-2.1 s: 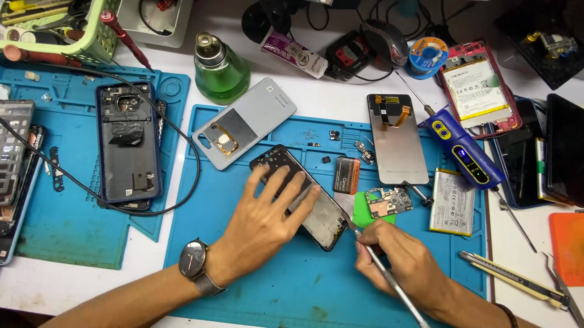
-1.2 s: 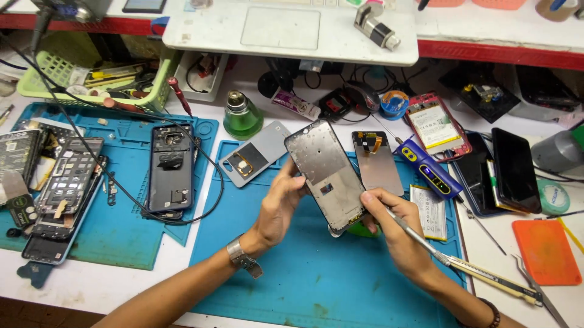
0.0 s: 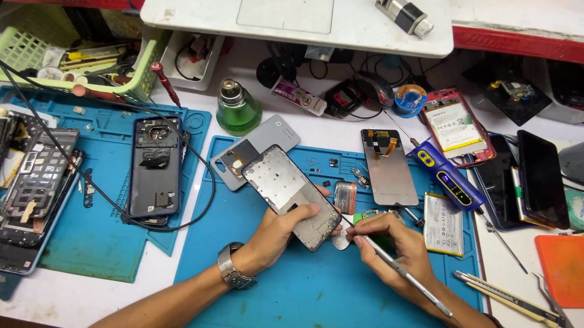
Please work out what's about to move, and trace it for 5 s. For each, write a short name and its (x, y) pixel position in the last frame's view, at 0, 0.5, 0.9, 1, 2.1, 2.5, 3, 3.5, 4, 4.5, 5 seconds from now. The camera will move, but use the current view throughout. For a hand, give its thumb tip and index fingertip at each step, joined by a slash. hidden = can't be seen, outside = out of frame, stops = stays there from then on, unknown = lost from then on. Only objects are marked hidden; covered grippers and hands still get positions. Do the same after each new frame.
silver metal precision knife: (401, 271) (397, 267) (392, 268) (393, 271) (392, 268) (393, 269) (392, 269) (389, 269) (383, 269) stops
left hand: (316, 205)/(324, 190) (316, 207)/(324, 192) (316, 210)/(327, 196) (315, 209)/(326, 195) (318, 210)/(329, 195) (317, 209)/(328, 194) (318, 209)/(329, 195) (319, 213)/(330, 197) (319, 217)/(333, 201) (321, 220)/(333, 202) (320, 221)/(331, 205)
right hand: (357, 241)/(354, 232) (353, 239)/(354, 232) (347, 240)/(351, 232) (350, 240)/(355, 233) (349, 237)/(355, 233) (349, 237)/(355, 232) (348, 238)/(354, 234) (345, 236)/(353, 234) (343, 234)/(349, 232) (340, 235)/(343, 228) (339, 237)/(343, 231)

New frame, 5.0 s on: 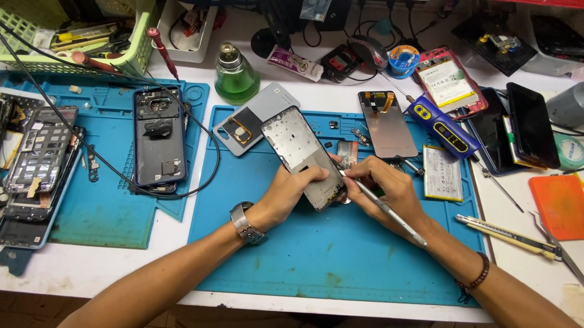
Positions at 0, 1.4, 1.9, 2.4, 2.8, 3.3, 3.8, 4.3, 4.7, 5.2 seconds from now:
silver phone mid-frame with black rim: (304, 159) (298, 149) (292, 147) (296, 149) (298, 150) (300, 154) (301, 156) (303, 161) stops
left hand: (325, 171)/(335, 157) (322, 152)/(330, 144) (318, 149)/(325, 139) (323, 153)/(328, 143) (323, 155)/(331, 145) (325, 161)/(326, 159) (324, 163)/(324, 157) (330, 168)/(336, 161) (327, 166)/(334, 156) (329, 169)/(330, 163)
right hand: (345, 183)/(348, 176) (354, 180)/(360, 175) (354, 186)/(361, 181) (354, 186)/(359, 182) (350, 184)/(354, 180) (345, 179)/(347, 174) (351, 185)/(356, 184) (342, 180)/(347, 174) (346, 182)/(350, 178) (351, 183)/(356, 181)

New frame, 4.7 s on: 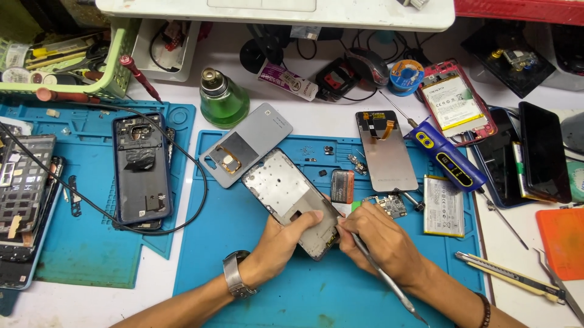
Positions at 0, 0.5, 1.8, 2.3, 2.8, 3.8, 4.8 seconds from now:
silver phone mid-frame with black rim: (293, 204) (295, 204) (301, 210) (308, 217) (288, 195) (288, 199) (297, 202)
silver metal precision knife: (377, 264) (383, 270) (372, 265) (392, 249) (393, 252) (385, 259) (381, 256)
left hand: (320, 213)/(327, 198) (322, 214)/(324, 203) (326, 219)/(329, 217) (337, 228)/(344, 224) (308, 195)/(311, 199) (309, 199)/(312, 204) (314, 200)/(321, 195)
right hand: (339, 231)/(343, 228) (344, 233)/(350, 232) (338, 229)/(344, 229) (357, 211)/(365, 203) (353, 232)/(354, 217) (346, 234)/(354, 232) (343, 232)/(348, 227)

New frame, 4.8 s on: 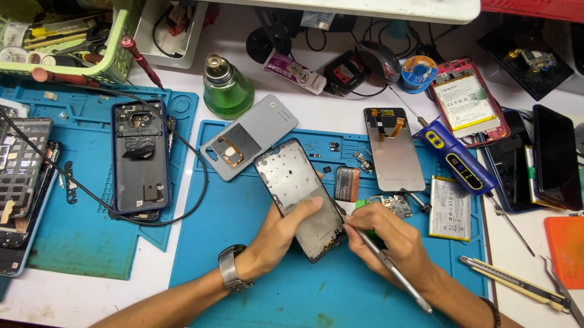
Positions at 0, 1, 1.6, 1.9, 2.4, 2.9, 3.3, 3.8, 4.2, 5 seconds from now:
silver phone mid-frame with black rim: (300, 200) (304, 214) (298, 209) (300, 212) (305, 217) stops
silver metal precision knife: (385, 259) (384, 260) (386, 267) (380, 262) (377, 262) (382, 273) (388, 266) (385, 271) (381, 273) (381, 275)
left hand: (318, 198)/(325, 193) (318, 203)/(315, 209) (309, 197)/(308, 206) (313, 201)/(311, 207) (319, 206)/(307, 216) (318, 205)/(313, 211) (318, 205)/(315, 209) (316, 203)/(315, 208) (316, 206)/(309, 213) (317, 206)/(306, 216)

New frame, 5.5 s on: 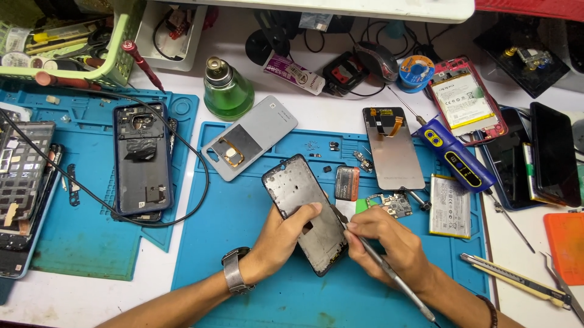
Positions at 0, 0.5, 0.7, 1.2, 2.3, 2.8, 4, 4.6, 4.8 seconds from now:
silver phone mid-frame with black rim: (306, 215) (305, 214) (304, 214) (303, 213) (303, 214) (305, 216) (311, 220) (316, 228) (314, 231)
silver metal precision knife: (384, 264) (416, 258) (403, 264) (394, 266) (375, 268) (371, 261) (375, 261) stops
left hand: (318, 204)/(305, 218) (316, 203)/(313, 211) (315, 203)/(314, 208) (315, 201)/(312, 214) (314, 203)/(305, 215) (318, 205)/(309, 217) (320, 202)/(327, 189) (324, 202)/(326, 198) (320, 203)/(319, 207)
right hand: (346, 239)/(353, 232) (372, 226)/(365, 225) (349, 232)/(351, 229) (346, 236)/(348, 224) (340, 232)/(344, 228) (338, 227)/(340, 222) (341, 229)/(345, 223) stops

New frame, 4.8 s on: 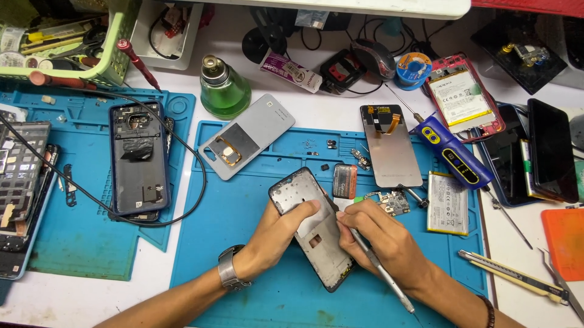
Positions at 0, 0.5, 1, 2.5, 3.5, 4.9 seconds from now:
silver metal precision knife: (373, 259) (377, 263) (380, 268) (372, 266) (373, 266) (385, 254)
left hand: (317, 201)/(317, 204) (316, 202)/(316, 210) (317, 202)/(310, 214) (309, 196)/(308, 204) (311, 198)/(307, 209) (314, 202)/(324, 200)
right hand: (338, 228)/(341, 222) (340, 232)/(344, 226) (343, 233)/(346, 229) (339, 235)/(343, 231) (341, 237)/(345, 231) (349, 222)/(355, 208)

